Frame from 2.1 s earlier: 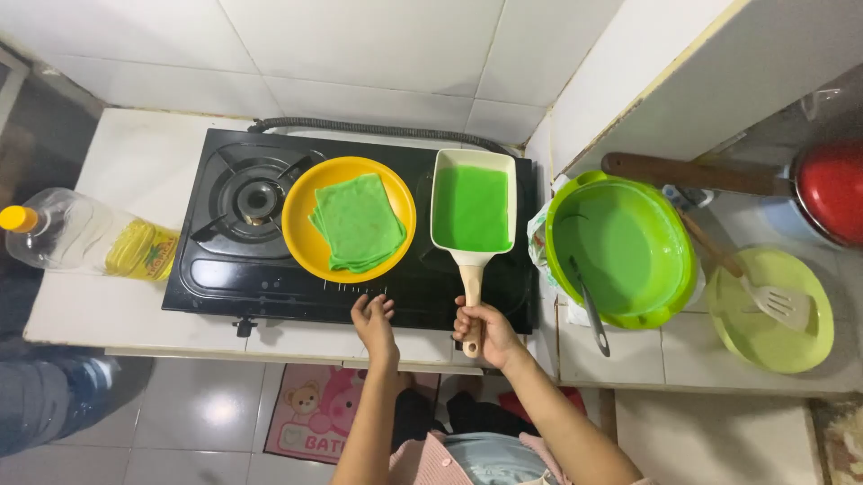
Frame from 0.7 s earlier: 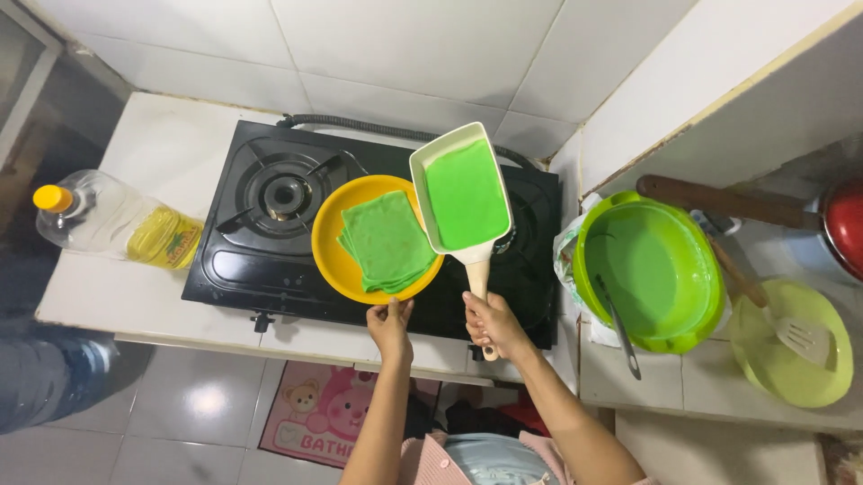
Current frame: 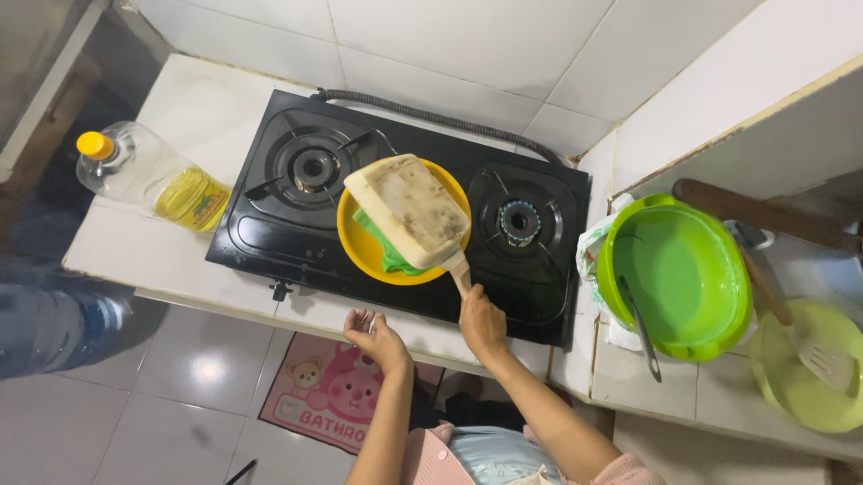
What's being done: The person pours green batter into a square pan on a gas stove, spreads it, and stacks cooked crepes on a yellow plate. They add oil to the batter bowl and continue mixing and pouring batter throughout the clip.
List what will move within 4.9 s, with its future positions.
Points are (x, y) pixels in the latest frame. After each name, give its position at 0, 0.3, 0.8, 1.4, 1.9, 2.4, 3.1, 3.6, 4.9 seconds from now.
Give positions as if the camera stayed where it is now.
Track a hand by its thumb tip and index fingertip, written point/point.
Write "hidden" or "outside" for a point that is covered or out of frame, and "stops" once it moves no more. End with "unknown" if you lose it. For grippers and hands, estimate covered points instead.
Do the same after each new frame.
cream square frying pan: (411, 216) (516, 183) (532, 221) stops
metal ladle: (638, 323) (638, 323) (638, 323) (638, 323) (638, 323) (652, 318) (696, 311) (701, 308) (709, 310)
green square crepe: (431, 210) (405, 220) stops
left hand: (383, 317)/(353, 314) (392, 319)/(362, 313) (417, 315)/(395, 304) (459, 321)/(456, 311) (511, 338)/(511, 338) (512, 343)/(514, 342) (523, 341)/(522, 335) (527, 342)/(531, 343) (525, 338)/(528, 337)
right hand: (465, 298)/(472, 299) (492, 281)/(490, 296) (523, 293)/(523, 308) (533, 290)/(507, 304) (581, 346)/(588, 345) (661, 347)/(669, 346) (714, 314)/(709, 312) (743, 326)/(735, 324) (759, 330)/(748, 330)

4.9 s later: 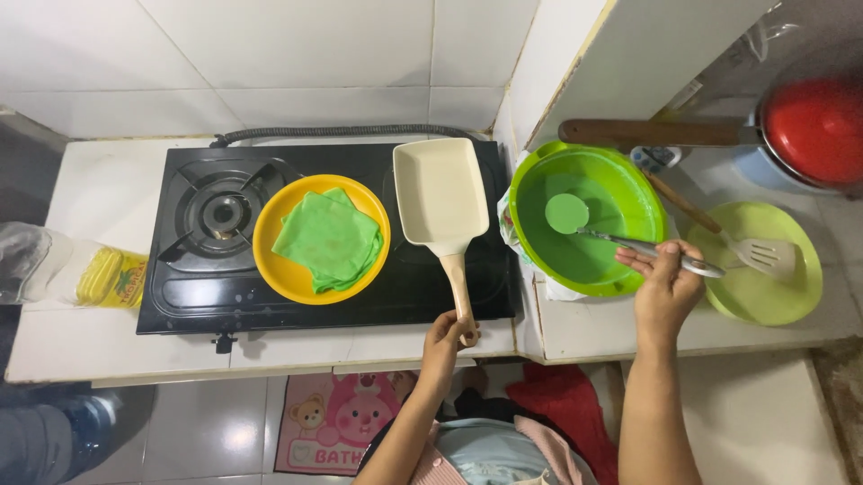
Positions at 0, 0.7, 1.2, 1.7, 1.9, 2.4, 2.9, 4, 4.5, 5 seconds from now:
metal ladle: (618, 240) (614, 236) (613, 237) (614, 237) (614, 237) (616, 235) (620, 234) (515, 169) (467, 184) (498, 187)
left hand: (465, 318)/(471, 316) (464, 316)/(470, 313) (466, 316)/(470, 310) (467, 317)/(469, 309) (467, 316)/(468, 309) (467, 317)/(468, 310) (468, 317)/(470, 310) (475, 290)/(479, 290) (473, 289)/(481, 298) (457, 288)/(461, 300)
right hand: (671, 245)/(664, 248) (668, 241)/(660, 244) (671, 244)/(659, 246) (671, 243)/(659, 245) (672, 242)/(659, 242) (673, 241)/(662, 241) (679, 242)/(667, 242) (570, 154)/(559, 159) (463, 186)/(463, 185) (506, 218)/(497, 214)

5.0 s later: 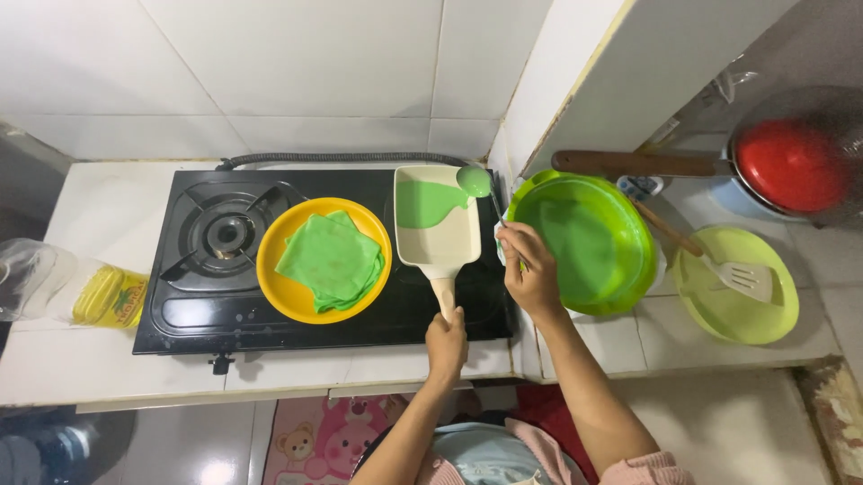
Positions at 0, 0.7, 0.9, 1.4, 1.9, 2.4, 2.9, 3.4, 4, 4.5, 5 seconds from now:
cream square frying pan: (437, 229) (450, 227) (456, 226) (455, 223) (442, 217) (452, 232) (446, 229) (447, 233) (446, 235) (454, 217) (539, 208)
metal ladle: (496, 212) (501, 217) (509, 221) (508, 236) (503, 243) (509, 244) (494, 278) (492, 280) (492, 276) (564, 255) (661, 275)
left hand: (455, 309)/(458, 322) (463, 319)/(460, 330) (460, 324)/(459, 333) (457, 324)/(457, 332) (443, 317)/(438, 336) (454, 315)/(458, 334) (447, 316)/(450, 335) (445, 314)/(449, 333) (444, 318)/(448, 336) (446, 319)/(445, 335) (495, 318)/(485, 324)
right hand: (504, 240)/(496, 236) (511, 254)/(502, 250) (521, 267)/(509, 262) (525, 293)/(515, 290) (523, 293)/(511, 289) (529, 300)/(517, 297) (504, 313)/(498, 315) (501, 313)/(495, 313) (503, 311)/(493, 312) (615, 283)/(607, 276) (705, 328)/(700, 316)

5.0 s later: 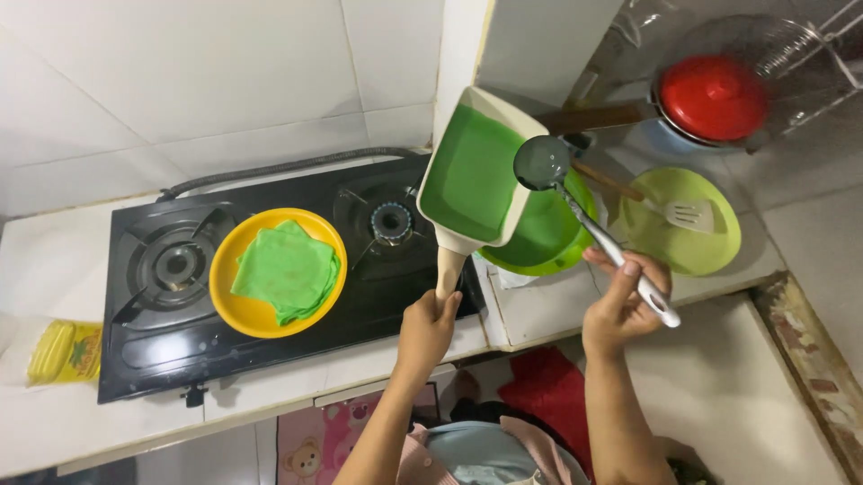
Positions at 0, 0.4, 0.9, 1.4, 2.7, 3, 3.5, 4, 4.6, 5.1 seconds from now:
cream square frying pan: (476, 182) (522, 152) (571, 155) (566, 151) (440, 168) (386, 202) (393, 219) stops
metal ladle: (588, 224) (606, 243) (565, 249) (556, 248) (554, 252) (537, 243) (504, 248) (496, 240) (485, 237) (485, 237)
left hand: (452, 296)/(447, 305) (470, 275)/(459, 286) (464, 259)/(462, 262) (462, 259)/(460, 261) (449, 292)/(451, 300) (408, 299)/(413, 310) (410, 298)/(414, 309) (391, 294)/(406, 304) (327, 313)/(337, 308) (333, 337)/(325, 338)
right hand: (634, 267)/(629, 256) (611, 288)/(604, 279) (563, 291)/(556, 285) (559, 287)/(549, 278) (574, 276)/(572, 273) (544, 262)/(549, 256) (493, 276)/(505, 264) (483, 279)/(495, 263) (467, 278)/(488, 243) (463, 283)/(466, 267)

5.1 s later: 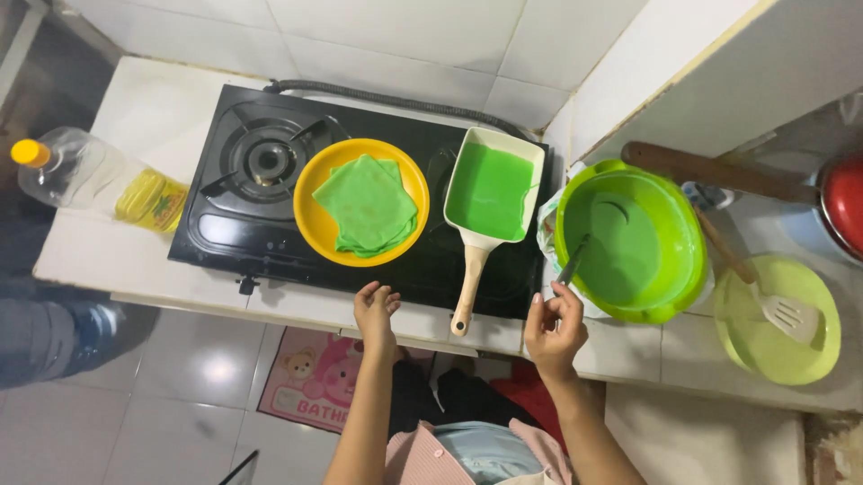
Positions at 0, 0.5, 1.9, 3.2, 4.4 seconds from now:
green square crepe: (364, 202) (364, 202) (360, 196) (362, 178) (374, 205)
left hand: (387, 288)/(377, 285) (369, 274)/(367, 270) (367, 248)/(362, 238) (324, 211)/(333, 208) (353, 251)/(354, 237)
right hand: (541, 297)/(552, 283) (450, 273)/(451, 269) (392, 198)/(394, 187) (405, 202)/(392, 197) (402, 254)/(383, 232)

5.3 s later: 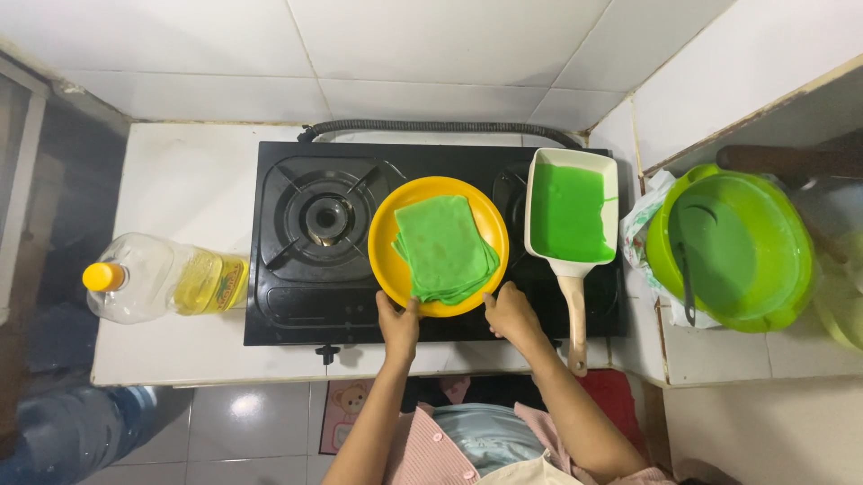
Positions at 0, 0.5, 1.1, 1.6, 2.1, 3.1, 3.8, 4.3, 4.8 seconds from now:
yellow plate: (438, 247) (475, 224) (475, 230) (471, 232) (439, 249) stops
green square crepe: (442, 244) (478, 223) (476, 229) (472, 230) (443, 245) stops
left hand: (412, 300)/(394, 290) (424, 295)/(411, 280) (453, 292)/(407, 269) (451, 295)/(409, 276) (387, 297)/(385, 294) (401, 304)/(379, 297) (548, 317)/(525, 308) (568, 320)/(559, 318) (575, 325)/(581, 332)
right hand: (485, 294)/(500, 299) (527, 266)/(527, 255) (512, 281)/(528, 264) (507, 280)/(523, 268) (501, 270)/(488, 282) (462, 308)/(473, 301) (577, 341)/(564, 328) (624, 332)/(629, 343) (657, 305)/(689, 285)

